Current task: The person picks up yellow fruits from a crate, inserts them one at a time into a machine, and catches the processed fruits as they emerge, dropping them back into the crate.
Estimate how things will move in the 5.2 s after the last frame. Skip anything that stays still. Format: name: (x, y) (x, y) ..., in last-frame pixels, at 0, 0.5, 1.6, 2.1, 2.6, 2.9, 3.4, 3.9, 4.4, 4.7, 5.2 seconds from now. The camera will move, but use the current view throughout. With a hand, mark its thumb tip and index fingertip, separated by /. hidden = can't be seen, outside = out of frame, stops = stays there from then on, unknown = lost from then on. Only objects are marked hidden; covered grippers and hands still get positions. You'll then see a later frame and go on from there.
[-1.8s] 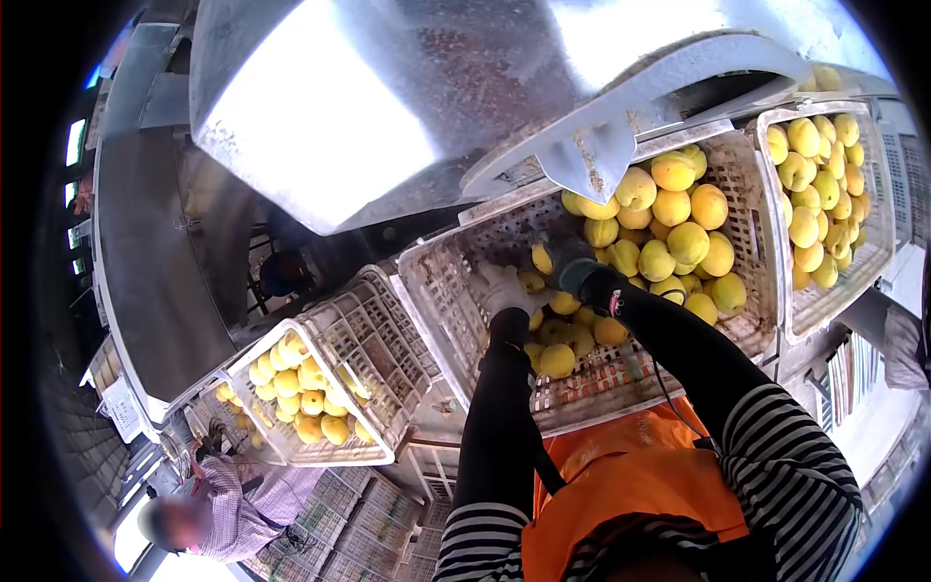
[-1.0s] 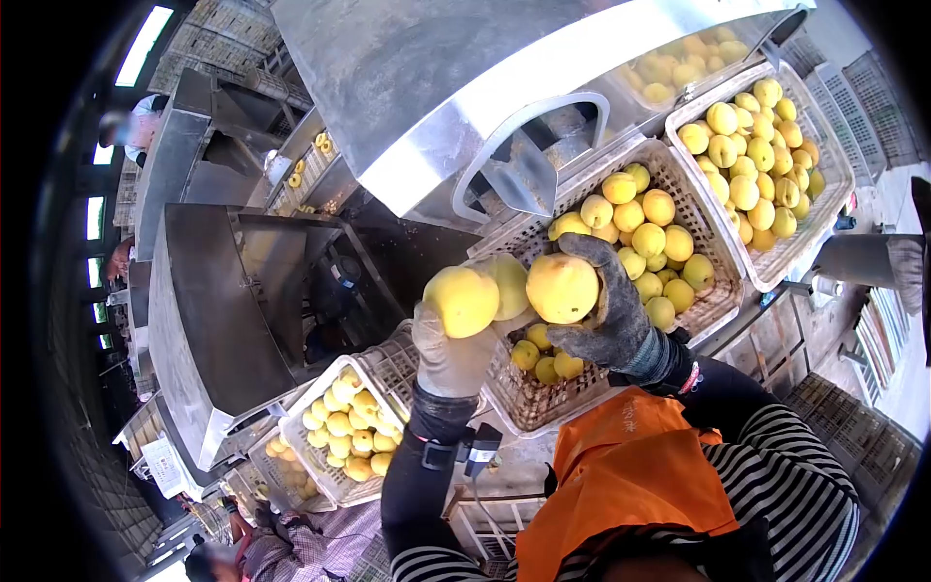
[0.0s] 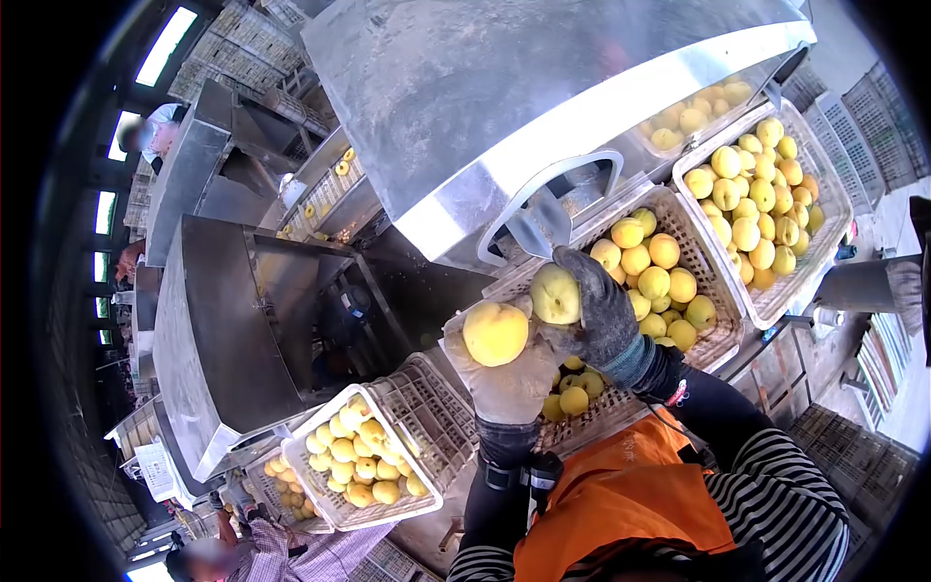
yellow peach: (495, 333) (539, 321) hidden hidden hidden hidden hidden hidden hidden hidden hidden
yellow peach: hidden hidden (553, 329) (570, 317) hidden hidden hidden hidden hidden hidden hidden
yellow peach: hidden hidden (532, 344) (525, 323) (538, 315) (526, 204) hidden hidden hidden hidden hidden
yellow peach: hidden hidden (552, 374) (557, 367) (542, 378) (535, 318) (554, 324) hidden hidden hidden hidden
orange-yellow peach: hidden hidden hidden hidden hidden hidden hidden hidden hidden (568, 339) (596, 327)
left hand: (442, 332)/(502, 293) (507, 336)/(521, 281) (553, 352)/(533, 338) (537, 334)/(513, 306) (476, 312)/(541, 294) (493, 299)/(527, 284) (518, 317)/(535, 293) (587, 379)/(569, 359) (575, 380)/(573, 362) (533, 353)/(534, 335) (529, 351)/(550, 316)
right hand: (536, 314)/(560, 247) (534, 353)/(566, 252) (558, 347)/(553, 316) (549, 337)/(572, 265) (527, 333)/(551, 242) (516, 222)/(545, 161) (524, 353)/(556, 267) (562, 318)/(560, 300) (591, 360)/(585, 346) (583, 350)/(568, 310) (574, 366)/(612, 279)

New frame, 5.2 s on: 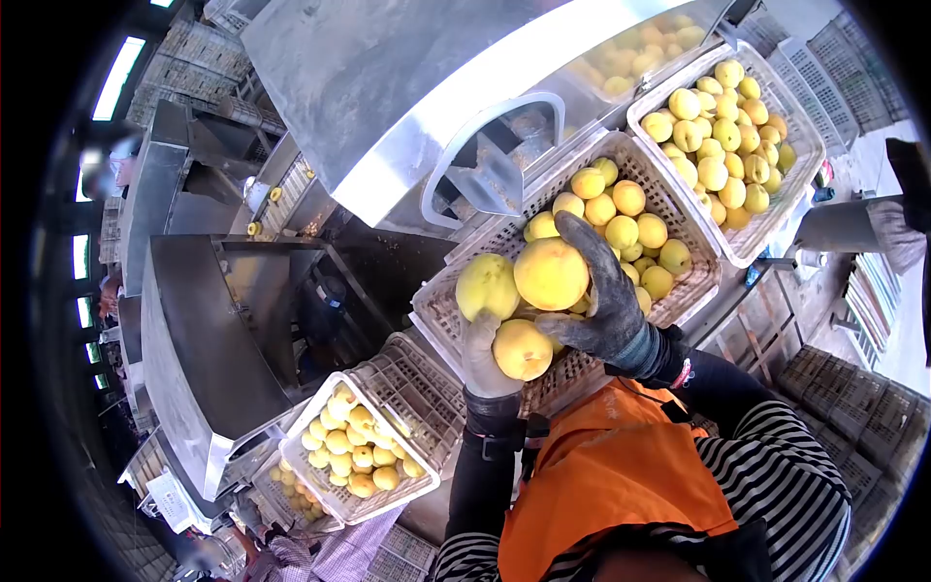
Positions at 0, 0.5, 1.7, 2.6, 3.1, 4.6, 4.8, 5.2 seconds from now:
orange-yellow peach: (551, 274) (513, 229) hidden hidden hidden hidden hidden hidden
greenish-yellow peach: (487, 288) (459, 278) (513, 249) hidden hidden hidden hidden hidden
yellow peach: (522, 349) (508, 336) (508, 333) (505, 293) (477, 173) hidden hidden hidden
yellow peach: hidden hidden hidden hidden hidden (540, 284) (550, 279) (500, 196)
yellow peach: hidden hidden hidden hidden (536, 306) (490, 282) (501, 274) (481, 290)
yellow peach: hidden hidden hidden hidden (543, 334) (521, 334) (526, 331) (501, 350)
left hand: (485, 307)/(507, 270) (468, 303)/(478, 256) (462, 269)/(481, 241) (460, 270)/(493, 251) (463, 288)/(473, 276) (493, 296)/(518, 273) (501, 288)/(532, 266) (458, 298)/(495, 280)
right hand: (536, 317)/(561, 221) (485, 273)/(514, 163) (496, 268)/(504, 200) (505, 327)/(500, 236) (461, 187)/(487, 138) (537, 326)/(542, 243) (542, 318)/(546, 232) (480, 215)/(507, 150)

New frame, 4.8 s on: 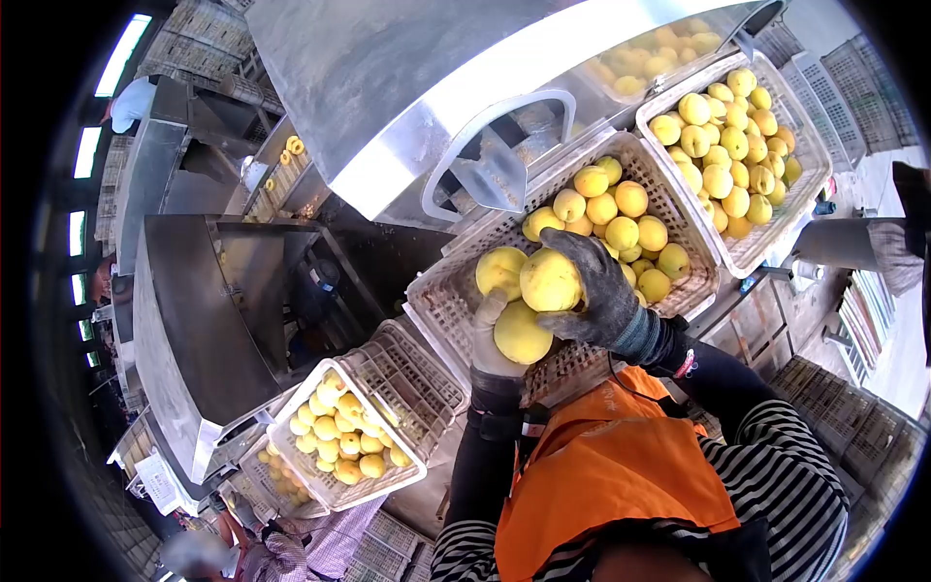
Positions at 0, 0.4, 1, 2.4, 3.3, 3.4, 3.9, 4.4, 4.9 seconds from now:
yellow peach: (550, 281) (503, 192) hidden hidden hidden hidden hidden hidden hidden
yellow peach: (500, 272) (479, 288) (499, 219) hidden hidden hidden hidden hidden hidden
yellow peach: (522, 332) (497, 350) (504, 326) hidden hidden hidden hidden hidden hidden
greenish-yellow peach: hidden hidden (512, 368) (530, 342) (527, 297) (519, 276) hidden hidden hidden
orange-yellow peach: hidden hidden hidden hidden hidden hidden (530, 241) (528, 254) (512, 274)
greenish-yellow peach: hidden hidden hidden hidden hidden hidden (541, 308) (530, 301) (515, 320)
left hand: (499, 286)/(531, 265) (455, 294)/(493, 277) (437, 272)/(481, 237) (527, 350)/(514, 339) (473, 273)/(506, 236) (444, 263)/(473, 237) (542, 306)/(516, 284) (527, 276)/(535, 281) (486, 273)/(519, 253)
right hand: (540, 320)/(550, 234) (481, 210)/(513, 145) (477, 232)/(506, 159) (526, 284)/(528, 271) (522, 329)/(508, 276) (503, 305)/(507, 231) (512, 217)/(521, 190) (531, 261)/(532, 226) (499, 320)/(495, 216)

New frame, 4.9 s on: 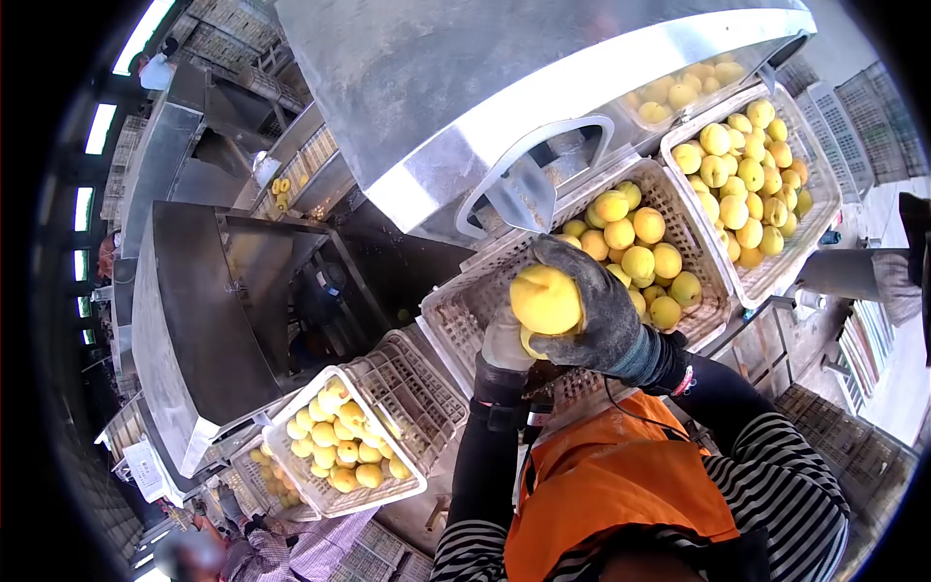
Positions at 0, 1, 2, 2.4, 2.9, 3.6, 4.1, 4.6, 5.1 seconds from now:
greenish-yellow peach: (535, 342) (529, 266) hidden hidden hidden hidden hidden hidden hidden
orange-yellow peach: hidden hidden (548, 260) (563, 258) (563, 326) hidden hidden hidden hidden
yellow peach: hidden hidden (526, 269) (516, 273) (513, 304) (523, 284) hidden hidden hidden
orange-yellow peach: hidden hidden hidden hidden hidden hidden hidden (581, 264) (584, 300)
orange-yellow peach: hidden hidden hidden hidden hidden hidden (554, 277) (551, 280) (520, 303)
yellow peach: hidden hidden hidden hidden hidden hidden (570, 300) (556, 321) (546, 367)
left hand: (511, 293)/(545, 275) (476, 259)/(507, 227) (546, 282)/(542, 268) (513, 267)/(510, 266) (483, 309)/(527, 280) (475, 293)/(512, 263) (565, 292)/(531, 266) (555, 283)/(552, 273) (477, 310)/(532, 273)
right hand: (528, 344)/(535, 240) (509, 291)/(535, 212) (551, 277)/(558, 244) (556, 281)/(559, 236) (548, 329)/(568, 276) (496, 305)/(540, 224) (567, 261)/(570, 231) (577, 284)/(577, 236) (554, 338)/(589, 244)

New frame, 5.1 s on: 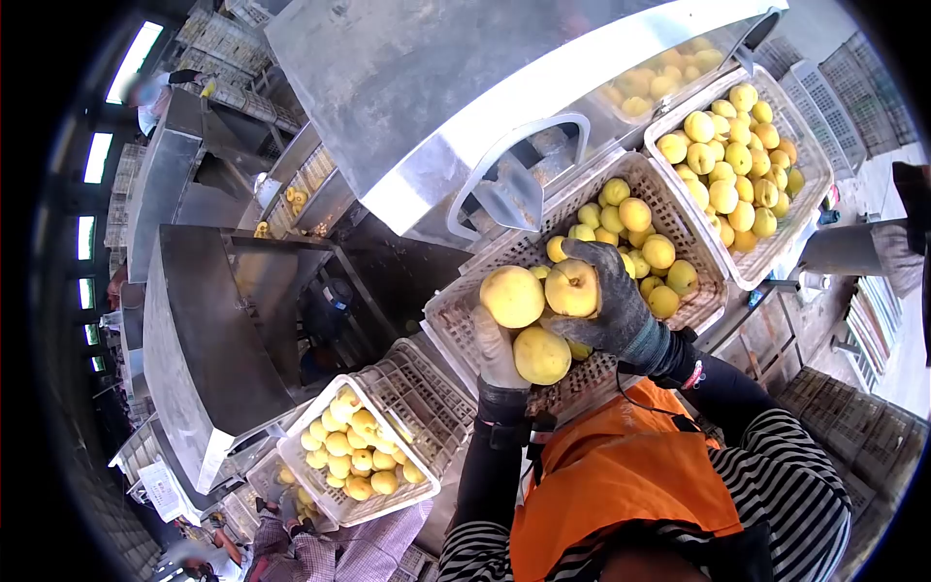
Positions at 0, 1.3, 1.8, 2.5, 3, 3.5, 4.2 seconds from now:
orange-yellow peach: (512, 295) (513, 214) hidden hidden hidden hidden hidden
yellow peach: (541, 355) (513, 337) (499, 293) (498, 170) hidden hidden hidden
orange-yellow peach: hidden hidden hidden hidden hidden (553, 265) (498, 188)
yellow peach: hidden hidden hidden (561, 296) (561, 296) (534, 305) (493, 284)
yellow peach with dark mark: hidden hidden (544, 324) (544, 324) (545, 328) (545, 332) (514, 318)
left hand: (472, 304)/(522, 268) (447, 273)/(514, 264) (465, 280)/(500, 262) (539, 294)/(509, 284) (577, 304)/(547, 294) (532, 315)/(536, 292) (483, 305)/(505, 275)
right hand: (547, 327)/(572, 235) (491, 238)/(528, 167) (496, 304)/(499, 205) (492, 188)/(508, 151) (568, 270)/(568, 269) (561, 286)/(552, 240) (497, 205)/(512, 153)

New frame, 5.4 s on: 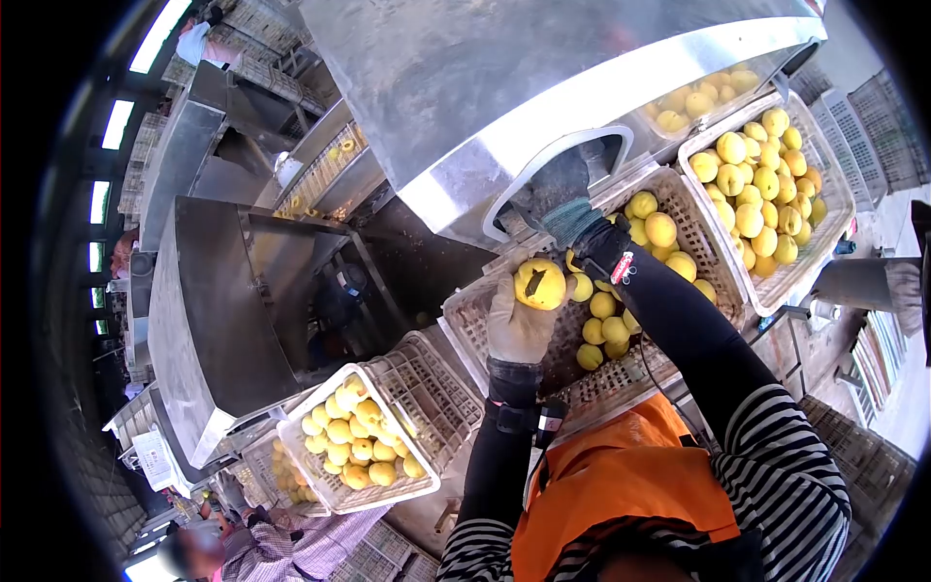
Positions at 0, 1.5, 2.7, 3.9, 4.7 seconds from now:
greenish-yellow peach: hidden (564, 285) (526, 278) hidden hidden
greenish-yellow peach: hidden (572, 316) (540, 335) (524, 183) hidden
left hand: (503, 273)/(523, 254) (581, 295)/(560, 276) (509, 288)/(536, 271) (574, 307)/(557, 283) (617, 316)/(610, 293)
right hand: (512, 186)/(530, 149) (567, 270)/(567, 252) (504, 202)/(548, 143) (519, 172)/(533, 152) (622, 301)/(620, 263)

